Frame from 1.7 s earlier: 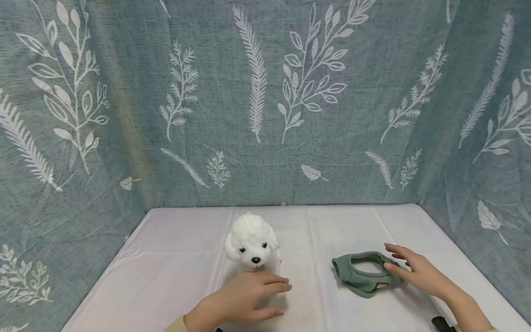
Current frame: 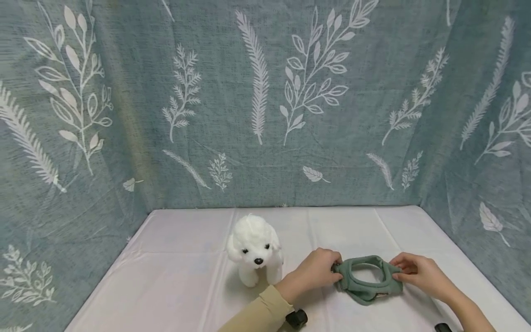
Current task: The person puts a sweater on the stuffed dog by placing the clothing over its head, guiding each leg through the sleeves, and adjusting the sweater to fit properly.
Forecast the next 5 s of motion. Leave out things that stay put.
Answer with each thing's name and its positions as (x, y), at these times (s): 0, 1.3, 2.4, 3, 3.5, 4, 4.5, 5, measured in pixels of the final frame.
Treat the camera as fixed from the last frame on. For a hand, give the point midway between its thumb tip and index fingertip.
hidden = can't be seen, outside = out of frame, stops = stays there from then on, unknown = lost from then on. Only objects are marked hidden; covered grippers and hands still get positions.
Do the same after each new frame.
small green sweater: (368, 279) (332, 244) (255, 221) (251, 230) stops
left hand: (329, 268) (291, 232) (216, 206) (213, 216) (211, 227) (213, 227) (208, 243) (226, 250)
right hand: (374, 267) (347, 232) (274, 205) (266, 209) (267, 218) (271, 220) (274, 236) (261, 240)

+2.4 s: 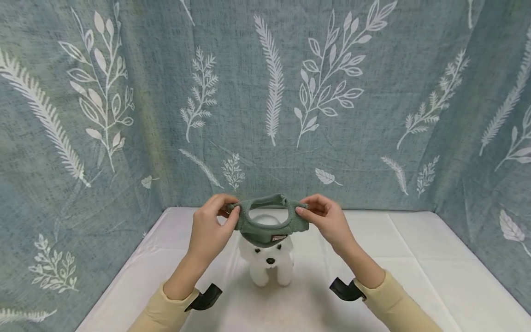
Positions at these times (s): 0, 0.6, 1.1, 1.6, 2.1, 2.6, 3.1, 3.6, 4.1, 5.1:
small green sweater: (268, 220) (264, 229) (263, 233) (264, 233) (264, 233) (262, 231) (262, 232) (260, 237) (263, 240) (265, 249)
left hand: (231, 204) (227, 214) (225, 226) (227, 226) (222, 240) (239, 248) (241, 250) (240, 256) (242, 247) (237, 255)
right hand: (287, 206) (279, 209) (279, 218) (283, 221) (287, 236) (273, 240) (271, 239) (272, 244) (272, 251) (279, 260)

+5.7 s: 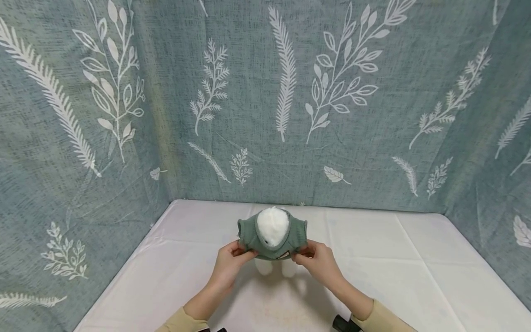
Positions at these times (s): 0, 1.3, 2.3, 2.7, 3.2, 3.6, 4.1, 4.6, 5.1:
small green sweater: (272, 244) (272, 248) (274, 251) (274, 249) (278, 249) (278, 251) (278, 254) (277, 259) (276, 262)
left hand: (247, 246) (250, 222) (250, 229) (251, 216) (264, 220) stops
right hand: (281, 251) (274, 221) (277, 227) (291, 226) (273, 257) (273, 257) (274, 266) (274, 273) (270, 277)

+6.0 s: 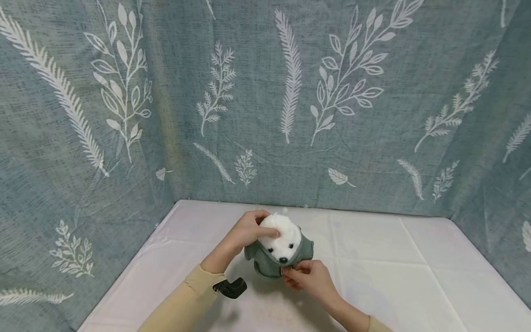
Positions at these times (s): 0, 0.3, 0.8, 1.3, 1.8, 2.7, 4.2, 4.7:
left hand: (268, 226) (268, 226) (269, 226) (269, 227) (268, 228) (270, 226) (250, 234) (245, 240)
right hand: (273, 269) (280, 269) (294, 238) (300, 242) (298, 247) (296, 246) (269, 222) (271, 222)

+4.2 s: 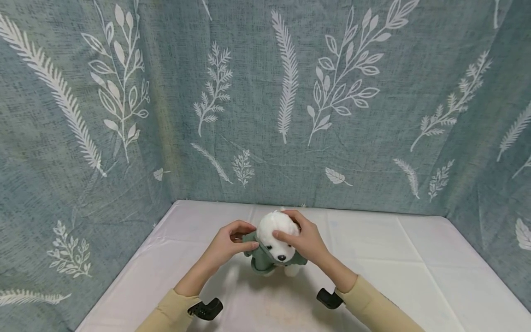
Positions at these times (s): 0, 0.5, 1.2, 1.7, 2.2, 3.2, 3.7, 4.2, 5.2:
small green sweater: (270, 260) (270, 260) (271, 263) (275, 264) (275, 262) (276, 258) (276, 258) (281, 261) (289, 255)
left hand: (247, 234) (243, 239) (242, 246) (245, 248) (244, 243) (238, 228) (252, 230) (255, 231) (252, 222)
right hand: (266, 221) (268, 222) (267, 222) (273, 221) (294, 245) (302, 232) (286, 234) stops

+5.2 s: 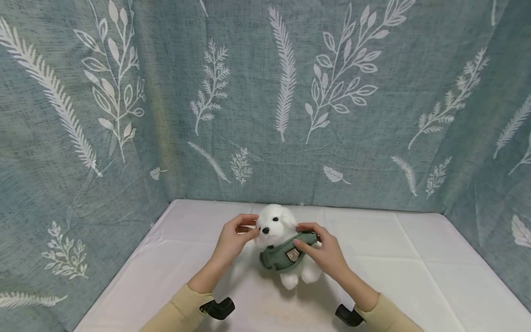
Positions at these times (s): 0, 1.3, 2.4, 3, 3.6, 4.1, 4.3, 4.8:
small green sweater: (287, 254) (278, 246) (282, 238) (288, 236) (288, 240) (285, 250) stops
left hand: (250, 221) (252, 222) (271, 231) (277, 250) (280, 257) (271, 241) (270, 246) (260, 252)
right hand: (285, 231) (280, 237) (294, 228) (293, 237) (288, 247) (290, 259) (291, 263) (292, 265)

